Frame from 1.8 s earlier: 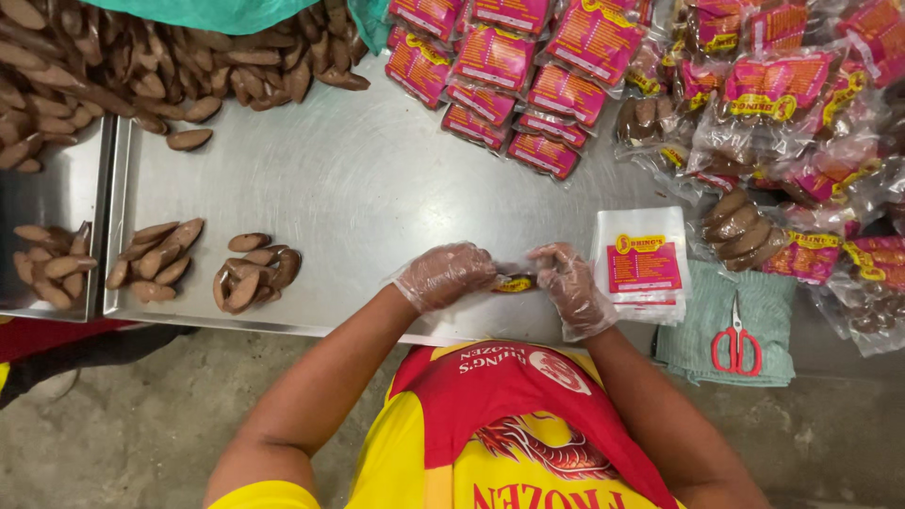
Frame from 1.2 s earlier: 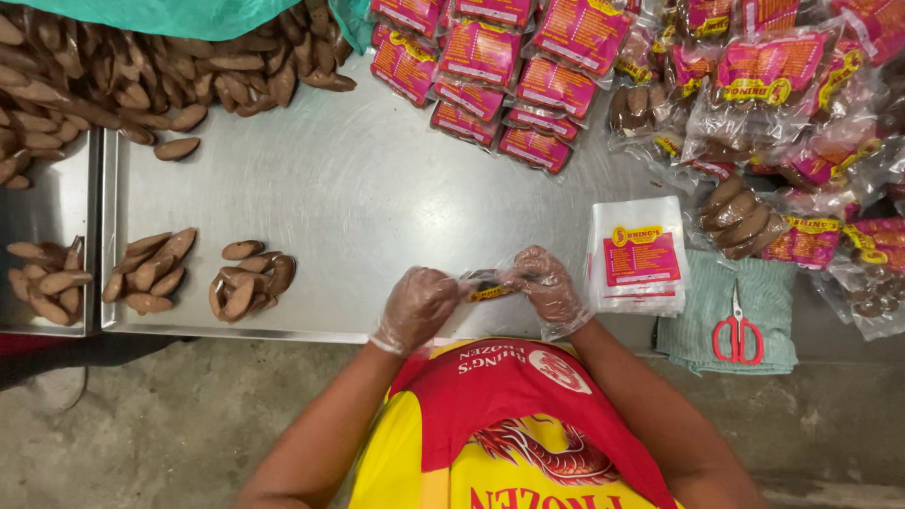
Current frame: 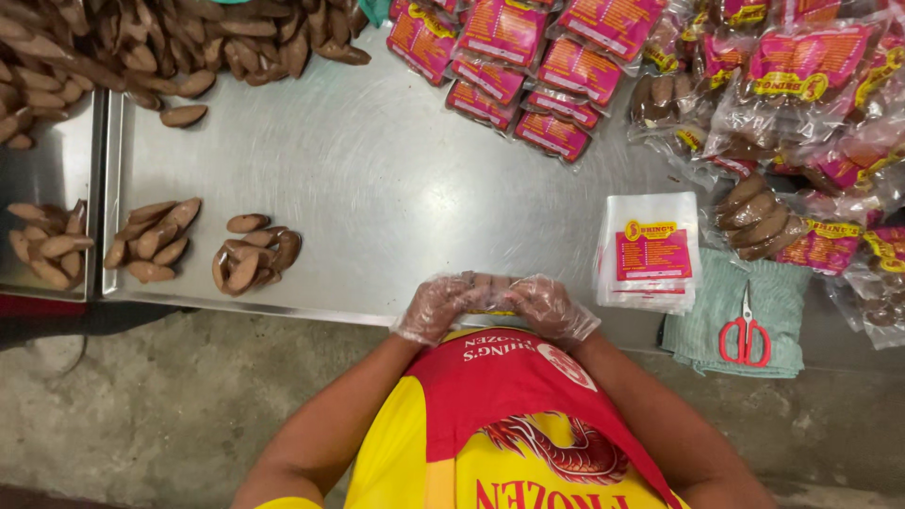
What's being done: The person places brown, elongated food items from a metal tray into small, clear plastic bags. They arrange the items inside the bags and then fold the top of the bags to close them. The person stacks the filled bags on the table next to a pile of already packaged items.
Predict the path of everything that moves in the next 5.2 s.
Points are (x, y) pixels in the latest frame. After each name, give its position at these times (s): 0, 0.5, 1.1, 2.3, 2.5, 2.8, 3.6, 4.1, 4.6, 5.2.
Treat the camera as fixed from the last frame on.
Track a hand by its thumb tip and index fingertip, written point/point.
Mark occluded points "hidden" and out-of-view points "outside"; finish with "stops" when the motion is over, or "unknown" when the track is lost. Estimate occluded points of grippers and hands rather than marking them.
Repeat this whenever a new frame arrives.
filled clear bag with pink label: (491, 296) (498, 288) (498, 272) (434, 10) outside stops
bunch of brown food slices: (254, 256) (254, 256) (254, 256) (254, 256) (254, 256) (254, 256) (337, 230) (401, 232) (420, 237) (420, 237)
left hand: (477, 294)/(479, 290) (479, 269)/(467, 250) (495, 284)/(483, 250) outside (392, 3)/(392, 6) (224, 140)/(228, 141) (346, 212)/(333, 201) (419, 217)/(405, 190) (635, 280)/(642, 261) (645, 252)/(638, 246)
right hand: (512, 302)/(511, 293) (512, 268)/(506, 256) (497, 293)/(501, 260) (501, 237)/(502, 214) (500, 235)/(500, 213) (502, 232)/(500, 212) (494, 243)/(491, 224) (617, 279)/(631, 251) (711, 254)/(714, 247) (670, 290)/(672, 280)

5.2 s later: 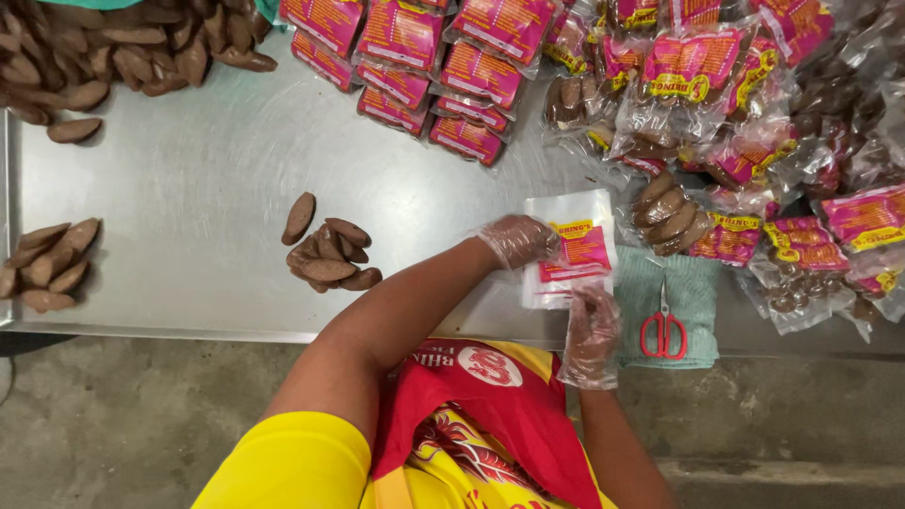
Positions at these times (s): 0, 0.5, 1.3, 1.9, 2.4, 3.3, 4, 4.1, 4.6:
clear plastic bag with pink label: (571, 243) (515, 219) (427, 278) (437, 216) (462, 212) stops
brown oval food slice: (298, 218) (298, 218) (298, 218) (298, 218) (278, 191) hidden hidden hidden hidden
left hand: (554, 259)/(550, 252) (476, 198)/(484, 206) (395, 257)/(397, 242) (327, 228)/(329, 206) (262, 186)/(269, 186) (441, 262)/(447, 267) (431, 242)/(430, 246) (428, 234)/(427, 239) (416, 230)/(419, 213)
right hand: (573, 295)/(575, 285) (533, 256)/(520, 244) (419, 264)/(422, 259) (442, 236)/(418, 215) (436, 238)/(431, 219) (432, 241)/(433, 230) (440, 241)/(432, 218) (441, 240)/(431, 217) (452, 244)/(439, 205)

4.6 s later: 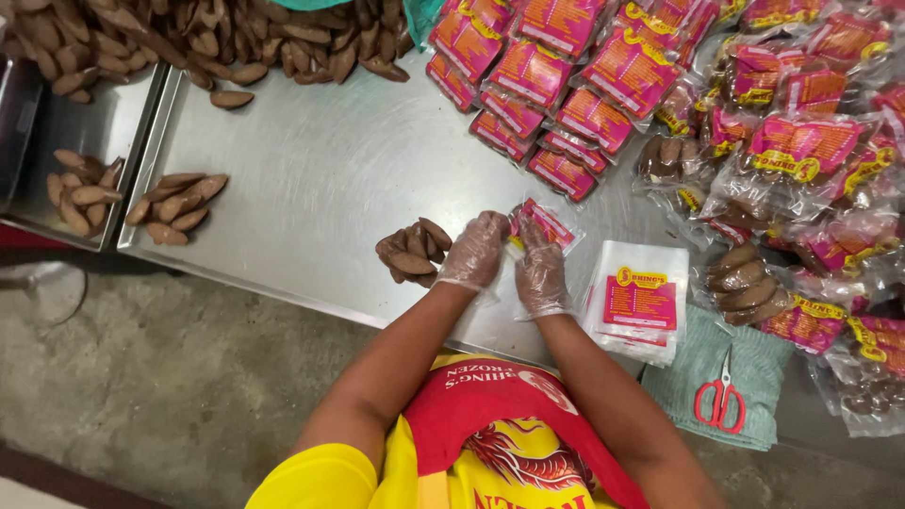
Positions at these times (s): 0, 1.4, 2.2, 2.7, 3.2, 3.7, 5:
brown oval food slice: (410, 263) (410, 263) (410, 263) (410, 263) (445, 266) (478, 268) hidden
left hand: (497, 240)/(503, 224) (429, 258)/(423, 249) (497, 270)/(498, 278) (493, 268)/(500, 267) (410, 264)/(412, 255) (463, 268)/(476, 265) (517, 288)/(520, 288)
right hand: (525, 260)/(521, 221) (515, 248)/(519, 221) (521, 255)/(514, 225) (521, 257)/(508, 231) (535, 260)/(522, 219) (536, 264)/(528, 216) (530, 296)/(517, 257)

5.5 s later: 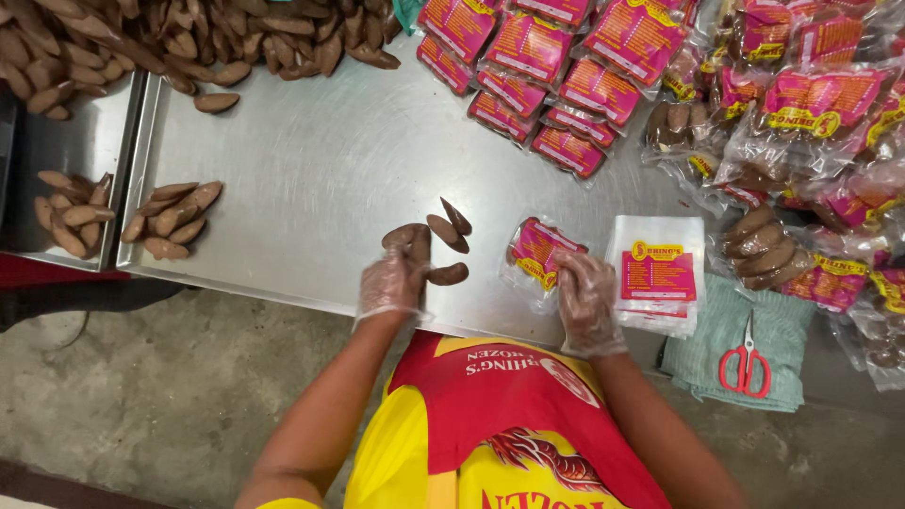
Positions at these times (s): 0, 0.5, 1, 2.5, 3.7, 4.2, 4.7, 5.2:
brown oval food slice: (422, 251) (440, 231) (520, 298) hidden hidden hidden hidden hidden
dark brown oval food slice: (455, 216) (455, 216) (455, 216) (490, 207) hidden hidden hidden hidden
brown oval food slice: (447, 274) (447, 274) (447, 274) (447, 274) (447, 274) (458, 267) (478, 305) hidden
left hand: (425, 253)/(408, 248) (443, 243)/(437, 230) (515, 316)/(510, 299) (476, 229)/(484, 222) (522, 279)/(518, 269) (465, 271)/(463, 265) (475, 312)/(465, 307) (514, 278)/(511, 268)
right hand: (558, 275)/(550, 258) (547, 271)/(537, 262) (560, 261)/(547, 260) (529, 270)/(530, 232) (536, 285)/(531, 272) (530, 290)/(528, 255) (523, 277)/(515, 256) (531, 277)/(520, 260)

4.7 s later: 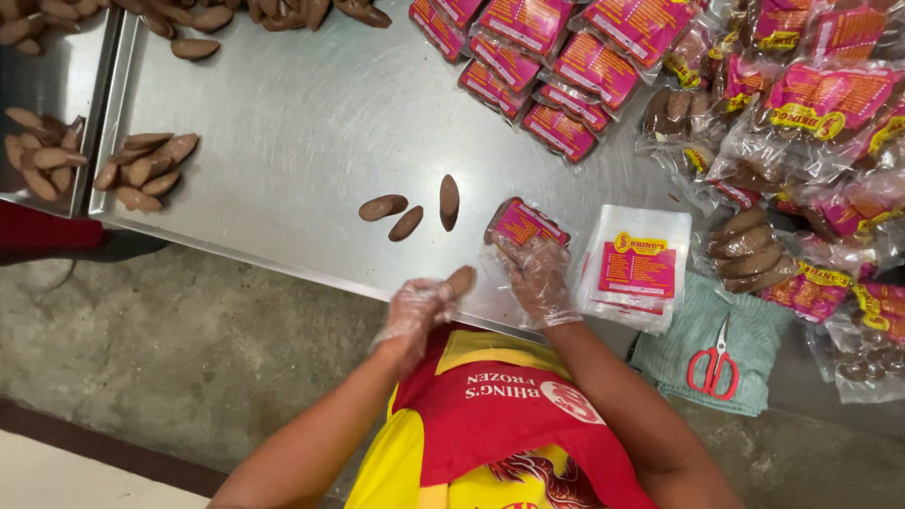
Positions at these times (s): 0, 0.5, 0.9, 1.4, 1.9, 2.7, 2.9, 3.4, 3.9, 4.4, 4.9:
brown oval food slice: (406, 223) (406, 223) (406, 223) (423, 245) hidden hidden hidden hidden hidden hidden hidden
brown oval food slice: (448, 201) (448, 201) (448, 201) (448, 201) (448, 201) (461, 225) (475, 236) (463, 299) hidden hidden hidden
brown oval food slice: (382, 208) (382, 208) (382, 208) (382, 208) (382, 208) (382, 208) (382, 208) (382, 208) (382, 208) (382, 208) (396, 224)
left hand: (450, 292)/(441, 285) (497, 259)/(496, 248) (488, 261)/(490, 254) (417, 257)/(412, 248) (519, 285)/(512, 273) (465, 241)/(452, 230) (471, 250)/(461, 234) (461, 311)/(463, 304) (521, 283)/(528, 285) (525, 279)/(529, 289) (390, 232)/(406, 216)
right hand: (504, 260)/(497, 238) (513, 261)/(503, 242) (511, 260)/(497, 242) (532, 284)/(531, 248) (518, 283)/(519, 266) (520, 290)/(523, 258) (522, 289)/(522, 260) (524, 284)/(524, 263) (525, 291)/(524, 268) (524, 286)/(527, 274) (524, 284)/(528, 256)

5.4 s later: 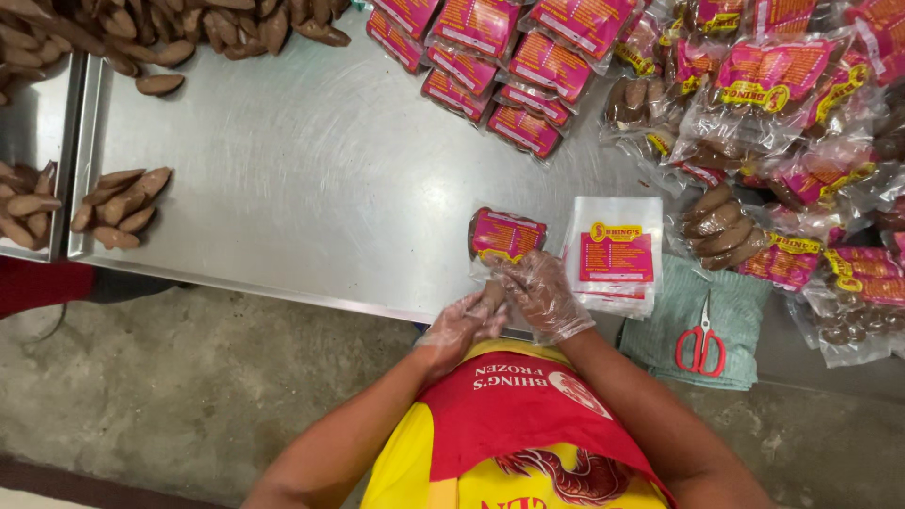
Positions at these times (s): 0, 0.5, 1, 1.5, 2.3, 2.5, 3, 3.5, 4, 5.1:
clear plastic bag with pink label: (505, 240) (507, 242) (507, 244) (506, 265) (497, 246) (473, 240) (434, 254) (434, 244) (452, 228) (464, 217)
left hand: (483, 311)/(487, 292) (484, 267)/(466, 256) (475, 273)/(486, 239) (474, 262)/(482, 253) (483, 230)/(490, 230) (452, 235)/(450, 230) (368, 265)/(352, 204) (399, 199)/(433, 212) (432, 246)/(432, 244) (450, 229)/(441, 188)
right hand: (497, 280)/(488, 258) (517, 282)/(505, 245) (516, 280)/(522, 238) (532, 255)/(519, 228) (535, 215)/(520, 208) (495, 210)/(463, 217) (440, 215)/(414, 224) (453, 227)/(443, 222) (477, 245)/(481, 237) (468, 241)/(471, 206)

